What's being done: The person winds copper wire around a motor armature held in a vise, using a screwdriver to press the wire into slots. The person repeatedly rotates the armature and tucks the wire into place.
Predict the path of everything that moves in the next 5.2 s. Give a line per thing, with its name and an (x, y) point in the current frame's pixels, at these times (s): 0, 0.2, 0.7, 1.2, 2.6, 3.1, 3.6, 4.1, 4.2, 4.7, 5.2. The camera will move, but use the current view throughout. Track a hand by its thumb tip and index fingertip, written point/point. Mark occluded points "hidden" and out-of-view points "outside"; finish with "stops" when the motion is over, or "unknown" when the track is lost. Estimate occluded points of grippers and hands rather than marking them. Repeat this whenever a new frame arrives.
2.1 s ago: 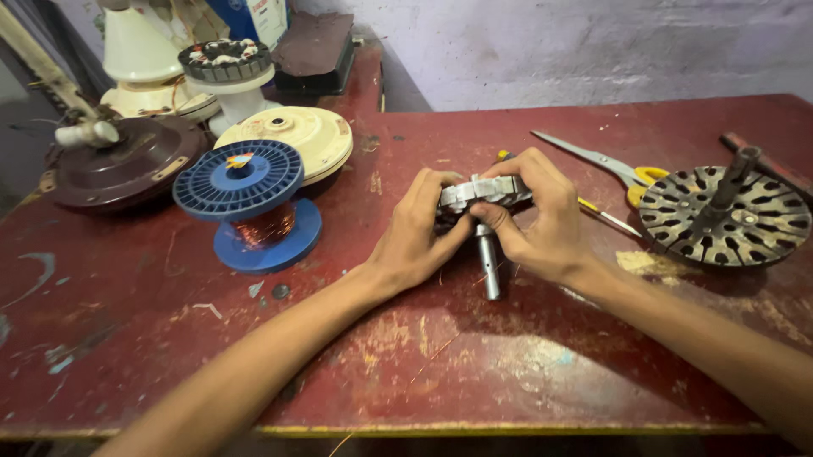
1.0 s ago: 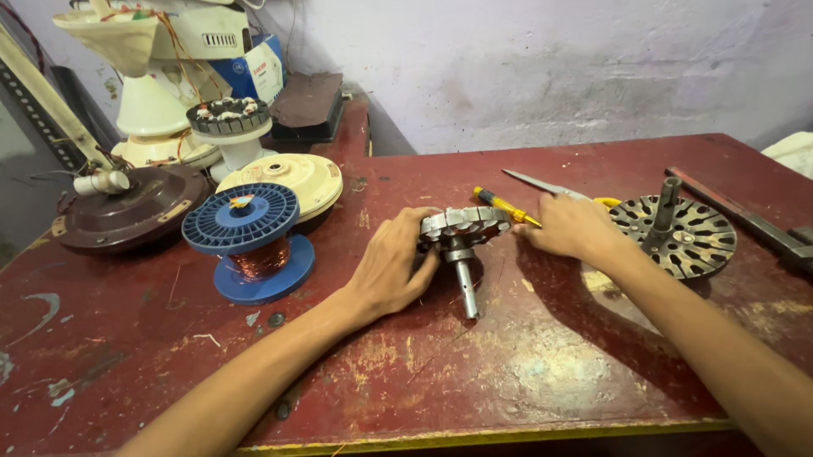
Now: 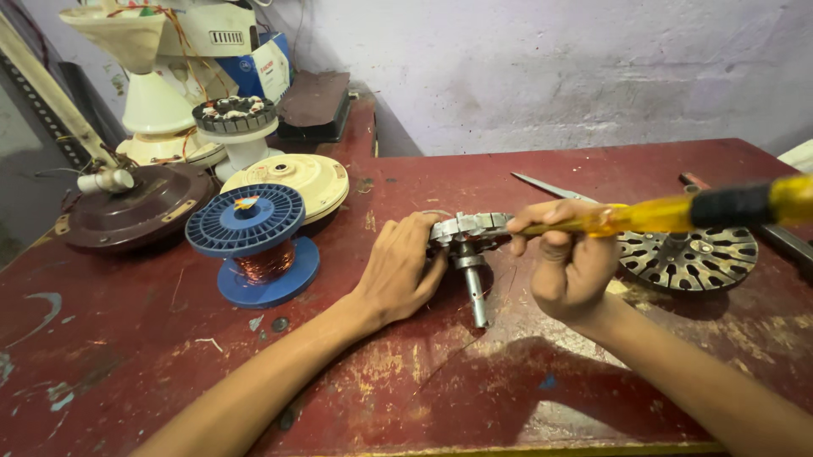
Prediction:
yellow-handled screwdriver: (642, 217) (624, 231) (622, 236) (497, 348) (663, 154) (508, 99) (555, 97) (547, 97) (545, 94) (538, 102) (437, 156)
right hand: (555, 231)/(548, 221) (539, 239)/(542, 229) (530, 238)/(530, 234) (481, 279)/(480, 276) (604, 164)/(577, 167) (499, 139)/(487, 159) (518, 142)/(503, 159) (523, 133)/(507, 154) (517, 136)/(502, 159) (507, 152)/(493, 178) (461, 184)/(461, 197)

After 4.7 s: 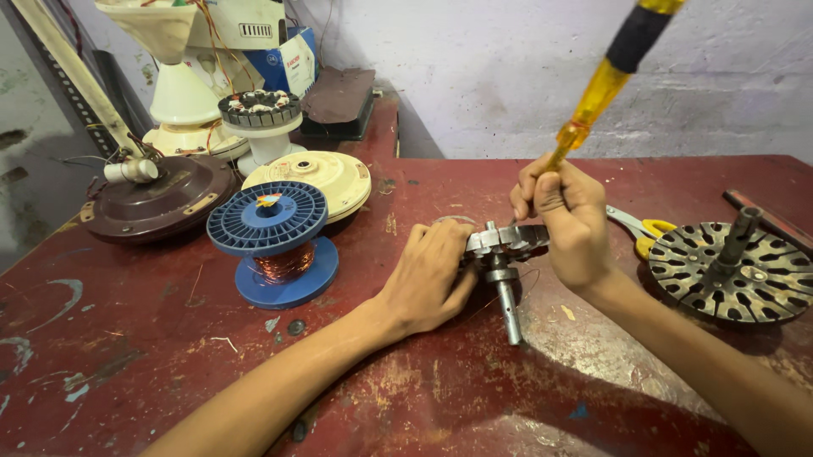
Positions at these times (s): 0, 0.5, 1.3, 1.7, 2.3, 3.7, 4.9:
silver motor armature with shaft: (502, 251) (487, 256) (504, 252) (506, 248) (509, 248) (497, 251) (476, 242)
yellow-handled screwdriver: (584, 117) (465, 170) (606, 112) (607, 104) (547, 133) (533, 157) (571, 219)
thin copper wire strand: (528, 282) (528, 282) (528, 282) (528, 282) (528, 282) (528, 282) (477, 300)
left hand: (471, 272)/(472, 234) (474, 266)/(475, 233) (474, 269)/(471, 235) (476, 266)/(471, 233) (477, 262)/(474, 231) (460, 264)/(456, 222) (447, 267)/(449, 225)
right hand: (544, 170)/(525, 197) (489, 202)/(487, 215) (561, 156)/(535, 196) (557, 154)/(533, 185) (547, 209)/(551, 187) (528, 186)/(532, 203) (515, 298)/(507, 274)

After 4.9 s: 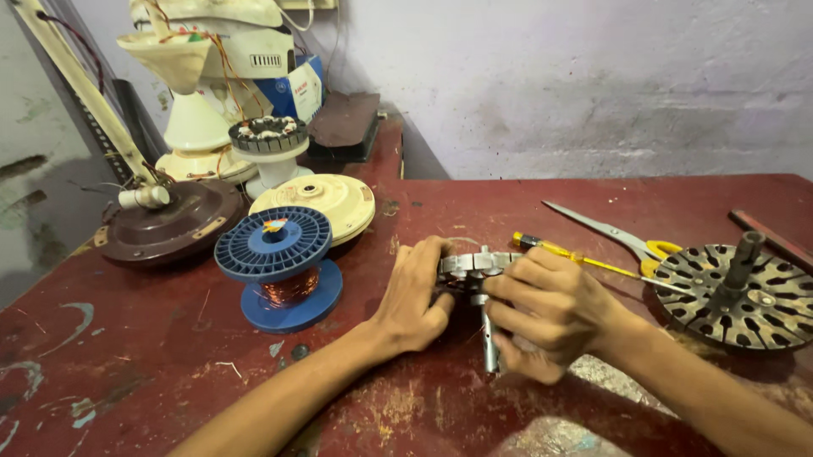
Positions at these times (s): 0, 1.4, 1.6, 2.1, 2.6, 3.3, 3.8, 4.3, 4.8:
silver motor armature with shaft: (474, 273) (498, 276) (490, 272) (476, 272) (483, 264) (482, 262) (487, 269) stops
thin copper wire strand: (475, 333) (511, 222) (492, 233) (473, 268) (459, 278) (455, 275) (456, 307) (446, 342) (442, 357)
left hand: (445, 298)/(446, 256) (486, 299)/(473, 243) (491, 305)/(474, 241) (465, 290)/(471, 228) (460, 284)/(473, 238) (457, 282)/(470, 245) (460, 280)/(465, 245) (476, 285)/(472, 246) (476, 284)/(472, 245)
right hand: (512, 332)/(504, 308) (539, 203)/(524, 203) (507, 236)/(507, 234) (488, 277)/(498, 275) (472, 283)/(488, 284) (472, 284)/(470, 269) (464, 321)/(476, 321) (448, 367)/(446, 360) outside/(428, 455)

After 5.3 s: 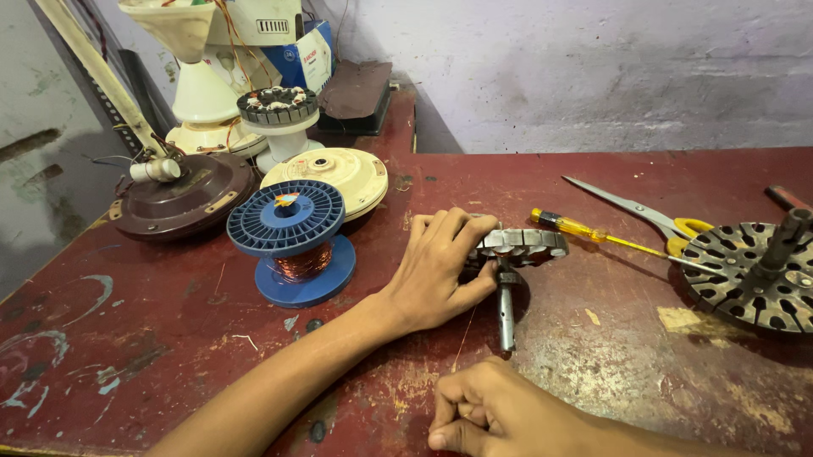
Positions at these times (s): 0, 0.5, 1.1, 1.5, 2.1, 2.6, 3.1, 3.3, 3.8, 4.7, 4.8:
yellow-handled screwdriver: (602, 236) (602, 236) (602, 236) (598, 239) (728, 181) (646, 283) (610, 312) (536, 340) (554, 352) (649, 167) (578, 180)
thin copper wire strand: (464, 338) (459, 337) (431, 423) stops
left hand: (493, 272)/(497, 222) (487, 276)/(492, 225) (463, 290)/(485, 228) (463, 287)/(484, 227) (492, 273)/(487, 230) (496, 267)/(491, 230) (501, 262)/(495, 227) (499, 265)/(496, 226) (503, 267)/(498, 231) (494, 268)/(491, 232) (485, 278)/(490, 230)
right hand: (430, 437)/(453, 444) (431, 441)/(454, 444) (579, 197)/(591, 194) (618, 262)/(620, 241) (673, 185)/(649, 192) (569, 269)/(577, 261) (550, 275)/(544, 271) (519, 295)/(526, 281) (519, 298)/(512, 303) (622, 202)/(611, 212) (595, 211)/(599, 215)

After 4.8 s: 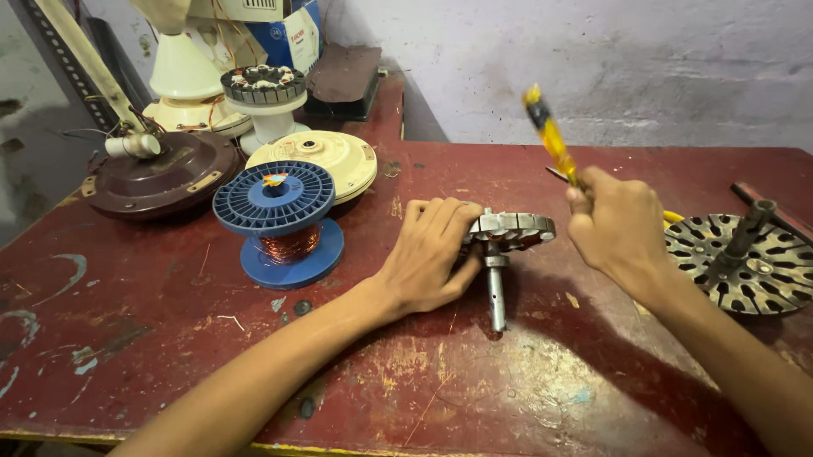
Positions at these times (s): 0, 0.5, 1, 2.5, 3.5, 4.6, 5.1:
yellow-handled screwdriver: (565, 165) (577, 224) (582, 233) (580, 226) stops
thin copper wire strand: (432, 399) (432, 399) (432, 399) (547, 197) (522, 176) (493, 239) (479, 261)
left hand: (474, 258)/(481, 210) (467, 263)/(476, 211) (464, 267)/(478, 215) (452, 258)/(477, 206) (479, 285)/(507, 241) (483, 231)/(503, 202) (472, 220)/(495, 200)
right hand: (580, 196)/(584, 200) (579, 238)/(601, 241) (575, 243)/(605, 243) (610, 176)/(578, 191) (610, 180)/(555, 147) (504, 248)/(506, 280) (484, 274)/(496, 297)

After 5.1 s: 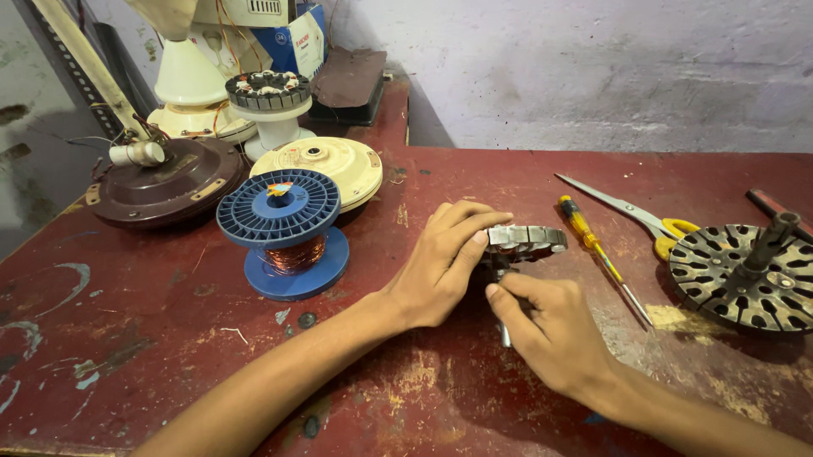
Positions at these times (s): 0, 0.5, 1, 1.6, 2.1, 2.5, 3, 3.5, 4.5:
yellow-handled screwdriver: (596, 248) (596, 248) (596, 248) (596, 248) (596, 248) (590, 240) (582, 233) (679, 156) (621, 300)
thin copper wire strand: (490, 281) (475, 318) (473, 332) (481, 352) (471, 361) (460, 371) stops
left hand: (483, 237)/(506, 215) (506, 259)/(505, 231) (506, 260)/(504, 229) (508, 260)/(505, 230) (478, 283)/(488, 217) (476, 287)/(486, 223) stops
right hand: (494, 291)/(506, 315) (472, 344)/(491, 362) (464, 430)/(495, 432) outside (548, 352)/(553, 352) (573, 254)/(628, 271) (581, 250)/(599, 263) (642, 170)/(635, 179) (554, 273)/(555, 256)

